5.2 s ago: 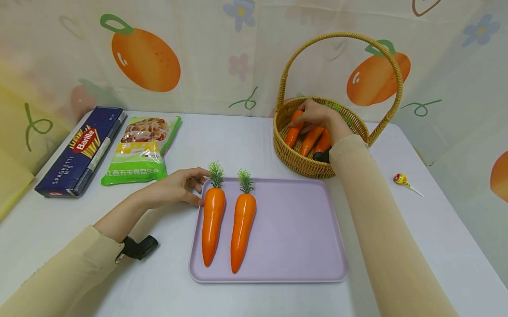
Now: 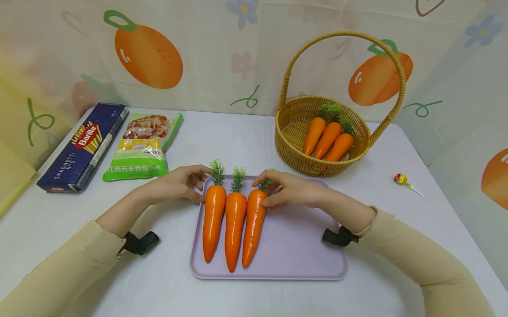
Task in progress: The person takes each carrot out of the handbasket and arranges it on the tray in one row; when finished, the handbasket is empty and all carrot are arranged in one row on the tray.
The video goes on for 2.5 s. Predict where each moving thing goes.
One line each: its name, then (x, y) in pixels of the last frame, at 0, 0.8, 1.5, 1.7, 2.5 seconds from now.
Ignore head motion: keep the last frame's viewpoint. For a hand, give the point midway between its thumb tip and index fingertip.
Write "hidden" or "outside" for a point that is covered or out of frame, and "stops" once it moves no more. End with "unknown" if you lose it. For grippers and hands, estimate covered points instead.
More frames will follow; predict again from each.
right hand: (254, 195) (269, 170) (279, 134) (285, 123) (303, 80)

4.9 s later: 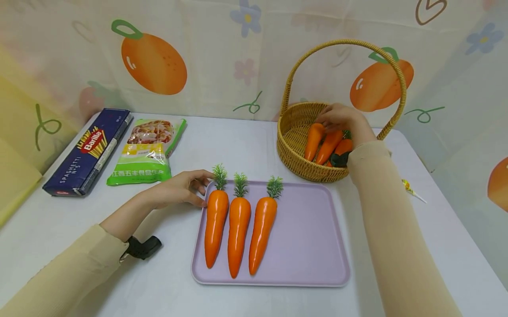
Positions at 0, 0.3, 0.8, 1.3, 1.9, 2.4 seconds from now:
right hand: (311, 122) (306, 124) (301, 127) (301, 129) (300, 131) (303, 121)

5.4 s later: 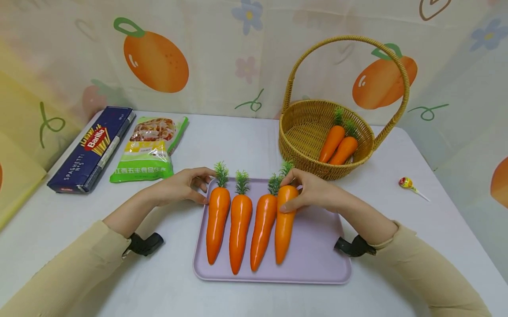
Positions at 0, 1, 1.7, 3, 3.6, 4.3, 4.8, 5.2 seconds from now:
right hand: (278, 196) (275, 206) (276, 205) (291, 168) (295, 140) (308, 110) (319, 99) (322, 97)

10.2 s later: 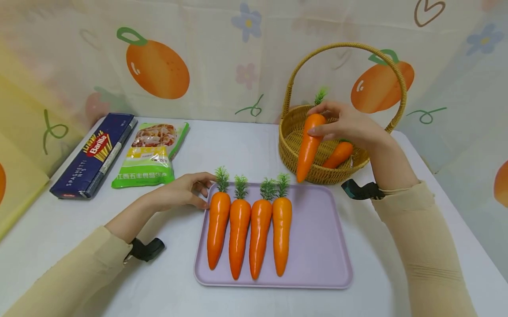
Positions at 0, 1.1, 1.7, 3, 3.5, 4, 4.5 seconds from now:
orange toy carrot: (310, 146) (304, 206) (304, 229) (302, 237) stops
right hand: (303, 124) (293, 181) (293, 204) (293, 212) (295, 209) (300, 204) (307, 182)

